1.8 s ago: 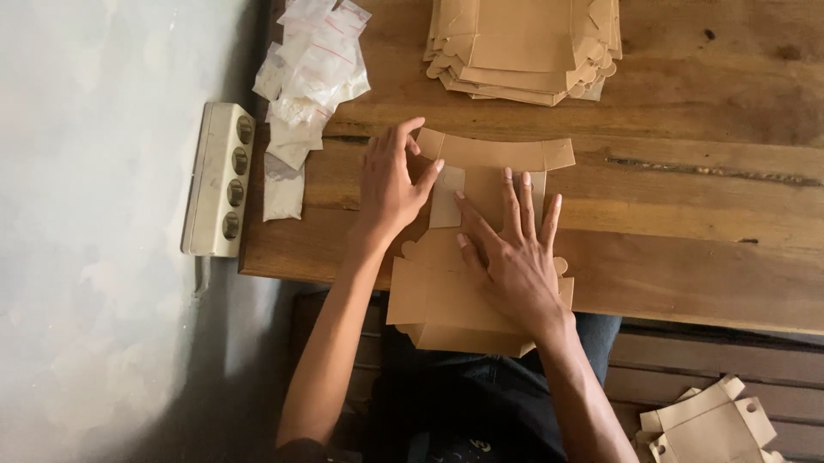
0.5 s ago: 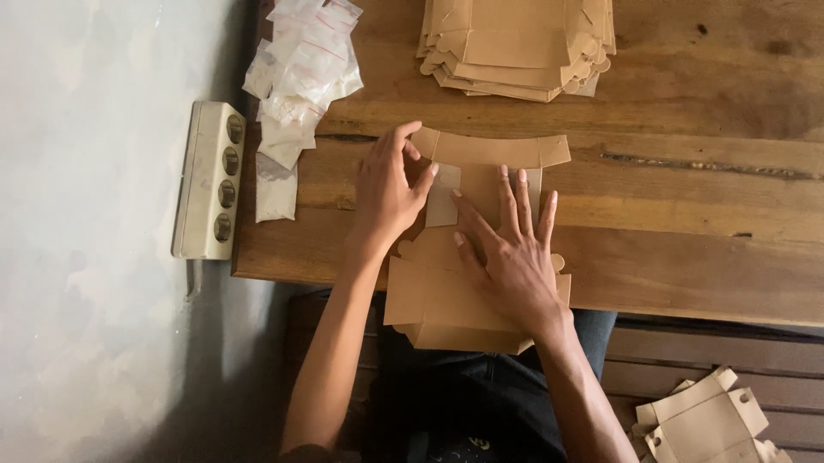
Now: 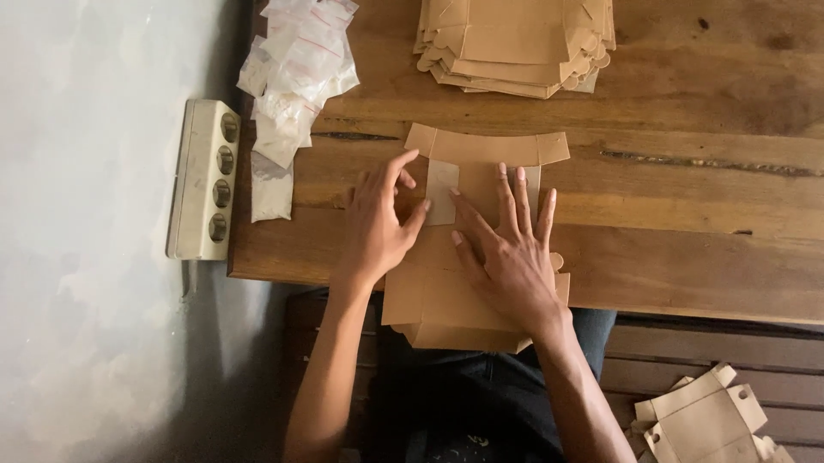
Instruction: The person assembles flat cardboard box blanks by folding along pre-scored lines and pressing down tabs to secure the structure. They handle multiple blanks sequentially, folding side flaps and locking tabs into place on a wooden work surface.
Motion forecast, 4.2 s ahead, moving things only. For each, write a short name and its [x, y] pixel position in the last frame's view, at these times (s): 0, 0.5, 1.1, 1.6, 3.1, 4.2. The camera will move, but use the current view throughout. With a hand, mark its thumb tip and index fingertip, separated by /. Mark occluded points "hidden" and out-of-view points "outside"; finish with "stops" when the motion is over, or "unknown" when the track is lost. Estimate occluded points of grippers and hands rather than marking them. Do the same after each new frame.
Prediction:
left hand: [424, 206]/[415, 155] [424, 226]/[414, 177] [431, 174]/[422, 127] [426, 195]/[416, 148] [430, 182]/[417, 137] [427, 166]/[414, 124]

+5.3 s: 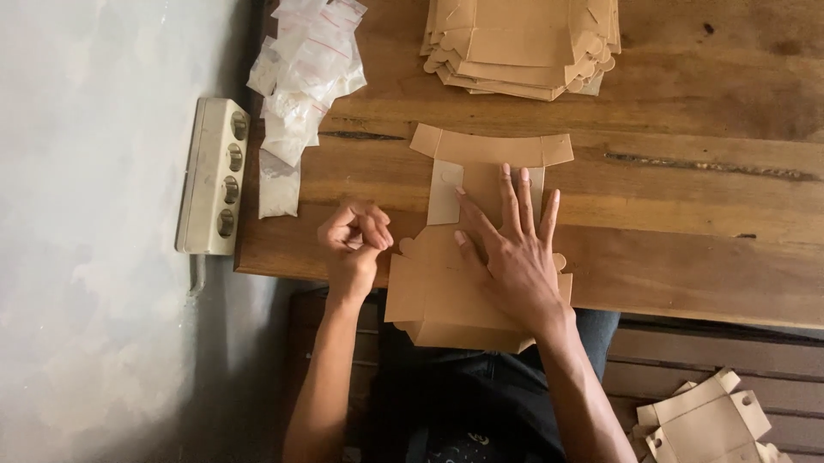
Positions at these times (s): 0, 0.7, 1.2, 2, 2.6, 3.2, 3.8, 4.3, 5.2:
left hand: [390, 235]/[388, 228] [434, 208]/[408, 164] [435, 165]/[414, 123] [390, 204]/[396, 182] [389, 197]/[394, 171] [389, 194]/[383, 163] [371, 194]/[392, 185] [399, 197]/[386, 215] [439, 195]/[422, 184]

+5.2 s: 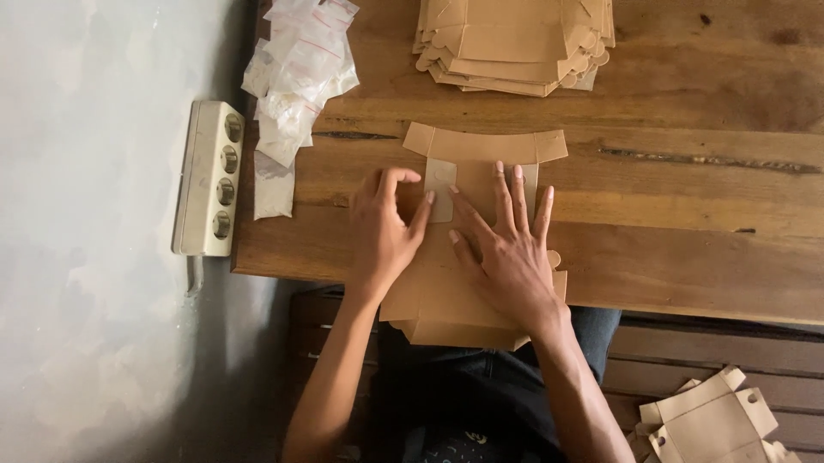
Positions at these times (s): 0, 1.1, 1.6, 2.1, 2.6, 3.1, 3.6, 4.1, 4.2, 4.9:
flat brown cardboard box blank: [476, 235] [477, 237] [477, 235] [480, 236] [487, 239] [584, 108] [477, 196] [486, 190] stops
left hand: [431, 194]/[414, 182] [431, 217]/[416, 209] [430, 178]/[422, 166] [429, 166]/[428, 159] [433, 211]/[429, 197] [372, 72]/[385, 56] [427, 228]/[455, 219] [486, 232]/[503, 209] [539, 248]/[517, 189] [540, 271]/[520, 178]
right hand: [451, 235]/[449, 190] [451, 236]/[451, 192] [454, 233]/[455, 190] [525, 220]/[512, 199] [572, 221]/[580, 179] [823, 32]/[786, 38] [526, 235]/[514, 251] [606, 221]/[572, 213] [594, 207]/[584, 178] [530, 215]/[531, 187]

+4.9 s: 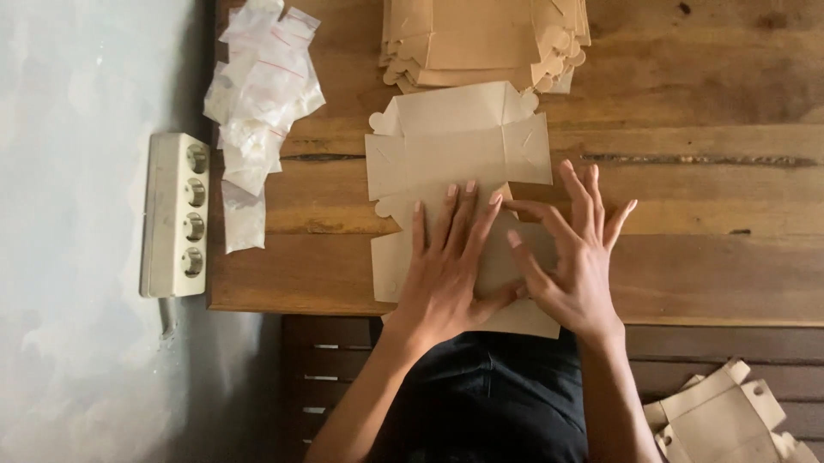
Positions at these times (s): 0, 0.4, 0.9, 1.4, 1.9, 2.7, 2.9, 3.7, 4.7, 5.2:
flat brown cardboard box blank: [458, 210] [460, 212] [460, 221] [460, 220] [461, 219] [463, 229] stops
left hand: [526, 292]/[497, 197] [527, 289]/[493, 201] [527, 302]/[495, 213] [531, 305]/[497, 211] [529, 304]/[497, 211] [527, 314]/[500, 223] stops
right hand: [510, 237]/[509, 205] [527, 248]/[520, 195] [514, 229]/[550, 174] [507, 215]/[573, 158] [501, 183]/[573, 126] [520, 244]/[579, 187] [509, 218]/[582, 162] [514, 226]/[584, 171] [512, 199]/[585, 147] [508, 201]/[587, 149]

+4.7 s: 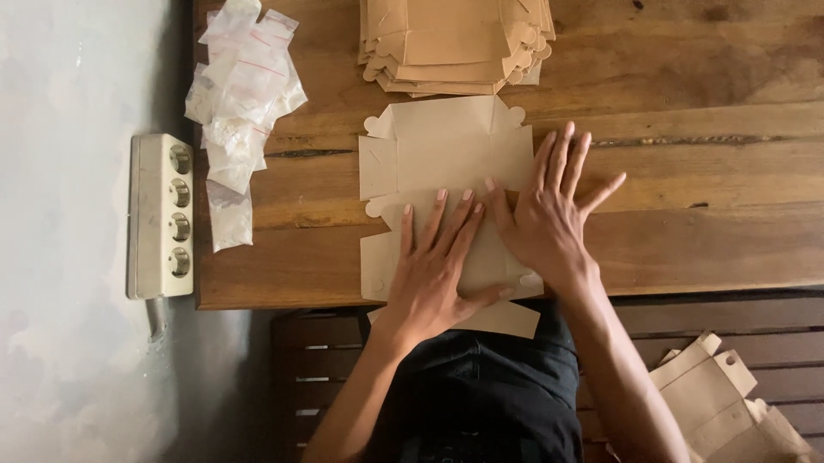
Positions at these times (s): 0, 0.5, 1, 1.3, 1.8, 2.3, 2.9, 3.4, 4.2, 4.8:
right hand: [491, 182]/[555, 131] [487, 183]/[557, 132] [499, 249]/[562, 191] [500, 249]/[562, 193] [482, 181]/[555, 123] [483, 180]/[552, 121] [504, 232]/[562, 182] [486, 178]/[557, 123] [484, 217]/[552, 165] [488, 184]/[552, 123]

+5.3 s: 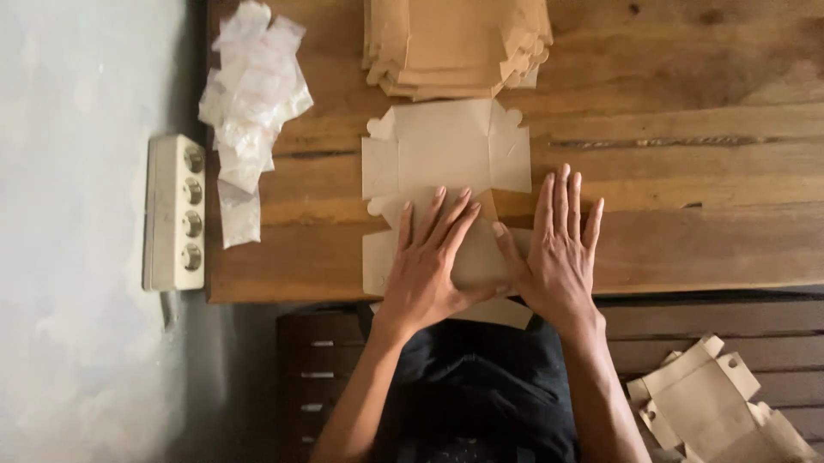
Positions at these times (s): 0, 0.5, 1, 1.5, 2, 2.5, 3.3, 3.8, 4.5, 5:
left hand: [500, 296]/[478, 204] [506, 288]/[479, 202] [505, 292]/[476, 204] [399, 235]/[363, 208] [392, 242]/[399, 238] [384, 234]/[397, 214] [398, 191]/[387, 166] [396, 212]/[386, 189] [399, 196]/[384, 170] [399, 206]/[386, 177]
right hand: [492, 228]/[548, 176] [481, 187]/[545, 131] [483, 204]/[546, 149] [485, 216]/[545, 163] [472, 228]/[448, 163] [415, 242]/[403, 207] stops

